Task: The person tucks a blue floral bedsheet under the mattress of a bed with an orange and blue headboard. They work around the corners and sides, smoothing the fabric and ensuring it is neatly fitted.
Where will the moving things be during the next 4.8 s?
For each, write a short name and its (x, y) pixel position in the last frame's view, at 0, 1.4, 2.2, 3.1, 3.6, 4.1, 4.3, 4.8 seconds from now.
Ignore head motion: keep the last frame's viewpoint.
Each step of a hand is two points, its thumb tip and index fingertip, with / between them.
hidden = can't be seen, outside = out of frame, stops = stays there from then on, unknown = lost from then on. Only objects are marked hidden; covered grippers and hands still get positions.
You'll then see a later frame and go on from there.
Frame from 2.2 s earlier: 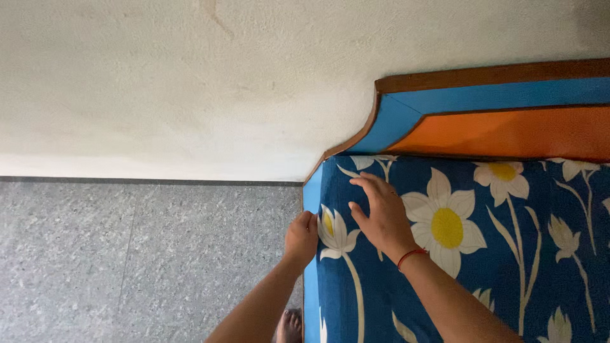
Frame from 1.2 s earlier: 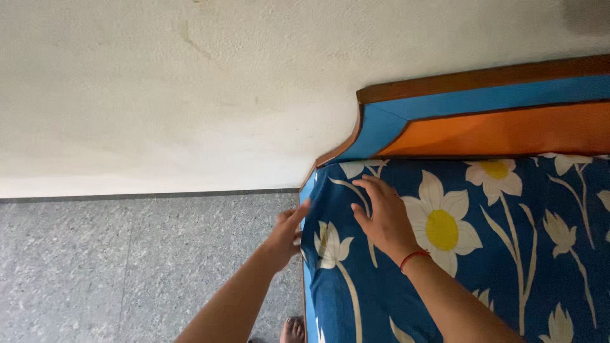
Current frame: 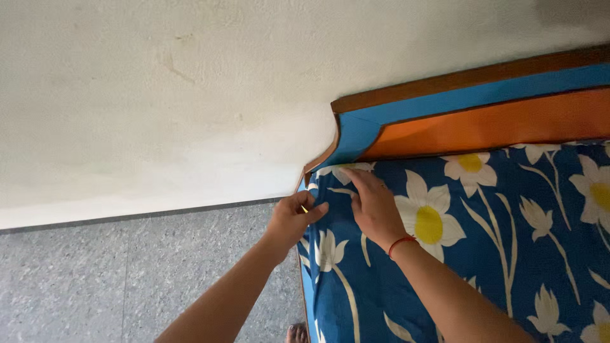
blue floral bedsheet: (462, 243) (466, 242) (474, 236) (491, 243) (504, 247) (504, 246) (504, 241) (505, 238)
left hand: (328, 207)/(315, 217) (308, 186)/(318, 212) (335, 177)/(335, 190) (372, 221)/(376, 219) (356, 213)/(350, 221) (336, 211)/(319, 183) (346, 189)/(336, 165) (361, 210)/(340, 165)
right hand: (353, 194)/(345, 168) (338, 193)/(335, 194) (348, 193)/(346, 189) (396, 205)/(385, 181) (415, 199)/(408, 184) (417, 191)/(409, 178) (423, 191)/(415, 172) (424, 194)/(422, 173)

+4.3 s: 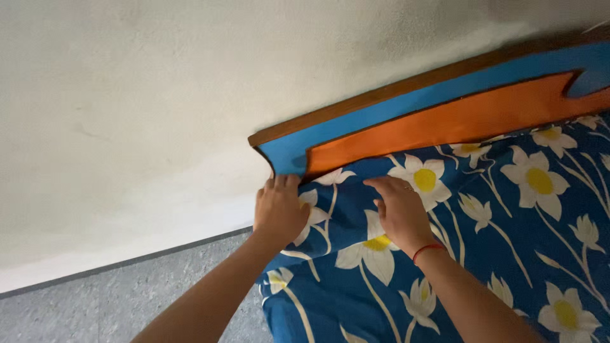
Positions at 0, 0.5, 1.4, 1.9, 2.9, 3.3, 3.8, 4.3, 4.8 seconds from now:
blue floral bedsheet: (453, 238) (458, 235) (464, 230) (481, 238) (462, 229) (456, 227) (454, 236) (441, 247) (433, 249)
left hand: (306, 206)/(295, 184) (327, 223)/(304, 182) (352, 204)/(344, 213) (360, 212)/(351, 219) (315, 198)/(318, 193) (292, 190)/(302, 175) (279, 206)/(278, 184) (257, 258)/(238, 253) (284, 277)/(289, 281)
right hand: (376, 199)/(368, 182) (380, 202)/(375, 182) (379, 201)/(362, 173) (396, 197)/(386, 183) (392, 203)/(389, 163) (392, 207)/(388, 173) (381, 222)/(378, 191) (346, 249)/(344, 217) (316, 268)/(311, 236)

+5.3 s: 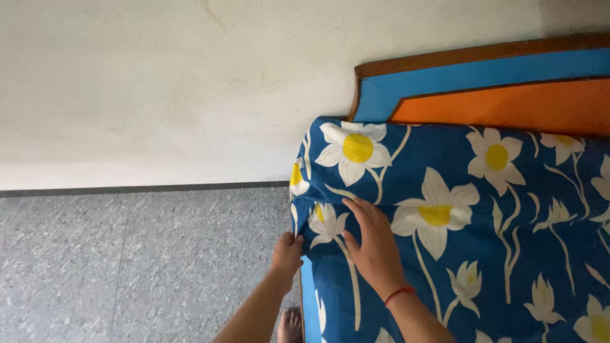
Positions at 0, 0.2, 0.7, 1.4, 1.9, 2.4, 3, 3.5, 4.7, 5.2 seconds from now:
blue floral bedsheet: (453, 233) (452, 235) (443, 234) (434, 228) (429, 221) (423, 222) (425, 218) (427, 225) (423, 251) (421, 265)
left hand: (302, 237)/(303, 240) (303, 236)/(302, 238) (302, 238)/(303, 240) (303, 235)/(302, 235) (306, 232)/(303, 235) (301, 200)/(295, 208) (262, 175)/(254, 165) (316, 278)/(321, 256) (296, 275)/(300, 282) (287, 279)/(292, 288)
right hand: (343, 231)/(346, 199) (341, 236)/(345, 205) (335, 258)/(340, 226) (319, 274)/(332, 255) (297, 292)/(320, 266) (295, 268)/(311, 263) (302, 261)/(310, 265) (296, 251)/(303, 251) (302, 301)/(308, 297) (311, 306)/(308, 301)

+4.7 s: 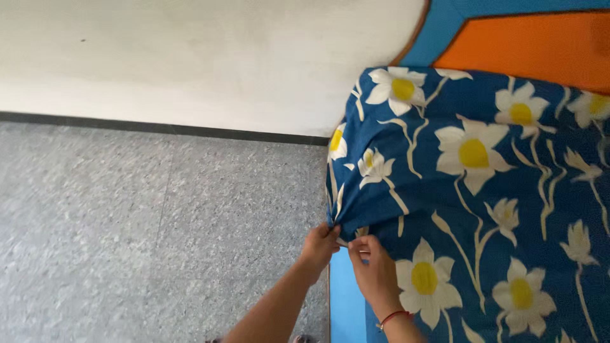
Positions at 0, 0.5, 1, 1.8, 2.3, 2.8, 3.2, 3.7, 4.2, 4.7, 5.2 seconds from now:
blue floral bedsheet: (475, 208) (471, 222) (474, 238) (479, 241) (479, 251) (483, 274) (482, 287) (472, 295) (485, 313) (485, 310) (490, 311)
left hand: (339, 226)/(342, 234) (333, 227)/(336, 237) (329, 219)/(330, 233) (321, 222)/(325, 234) (318, 218)/(322, 232) (333, 254)/(330, 249) (325, 259)/(325, 255) (327, 242)/(331, 248) (345, 254)/(344, 254) (347, 264)/(346, 271) (337, 255)/(338, 265)
right hand: (350, 244)/(355, 242) (353, 255)/(349, 252) (359, 259)/(355, 256) (340, 251)/(331, 249) (354, 278)/(345, 274) (345, 293)/(340, 287) (341, 287)/(331, 275) (356, 290)/(349, 285) (358, 313)/(354, 304) (360, 300)/(348, 294) (351, 324)/(349, 322)

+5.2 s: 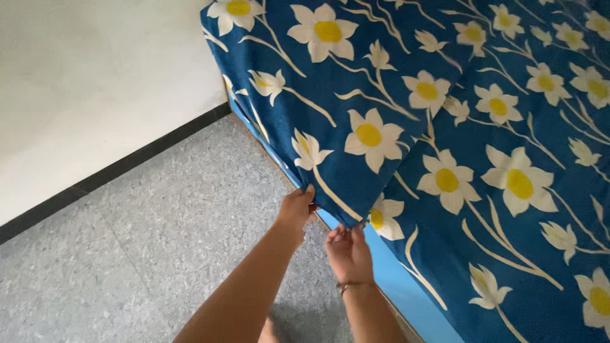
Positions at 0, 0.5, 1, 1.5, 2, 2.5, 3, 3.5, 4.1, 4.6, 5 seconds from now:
blue floral bedsheet: (429, 138) (448, 149) (441, 149) (436, 159) (441, 160) (440, 164) (440, 169) (445, 172) (441, 180) (435, 184) (421, 187)
left hand: (314, 186)/(320, 193) (335, 200)/(330, 200) (332, 200)/(335, 203) (330, 202)/(333, 202) (345, 212)/(343, 216) (357, 232)/(353, 232) (354, 231)/(349, 230) (358, 235)/(353, 238) (380, 275)/(372, 272) (376, 270)/(369, 264) (370, 266)/(363, 263)
right hand: (358, 224)/(355, 223) (361, 235)/(357, 237) (373, 223)/(360, 217) (383, 246)/(380, 239) (375, 266)/(371, 263) (403, 250)/(394, 249) (405, 275)/(407, 274) (415, 317)/(419, 317) (427, 294)/(415, 285) (441, 297)/(435, 286) (450, 335)/(447, 324)

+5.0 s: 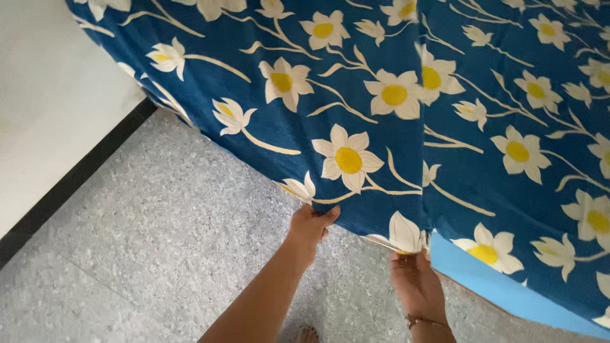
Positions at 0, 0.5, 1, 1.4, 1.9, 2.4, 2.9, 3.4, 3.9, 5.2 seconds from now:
blue floral bedsheet: (367, 126) (379, 114) (384, 109) (397, 110) (400, 116) (400, 113) (407, 115) (409, 114) (403, 114) (415, 119)
left hand: (339, 209)/(333, 209) (337, 214)/(332, 216) (374, 222)/(371, 227) (375, 228)/(367, 234) (368, 230)/(361, 236) (373, 230)/(365, 232) (373, 228)/(365, 231) (362, 229)/(357, 233) (406, 249)/(404, 247) (390, 239)/(386, 246)
right hand: (424, 248)/(420, 240) (423, 257)/(418, 243) (411, 257)/(404, 244) (412, 251)/(404, 240) (433, 241)/(424, 238) (447, 258)/(438, 248) (466, 280)/(455, 270) (469, 288)/(459, 274) (441, 283)/(429, 273) (467, 269)/(462, 261)

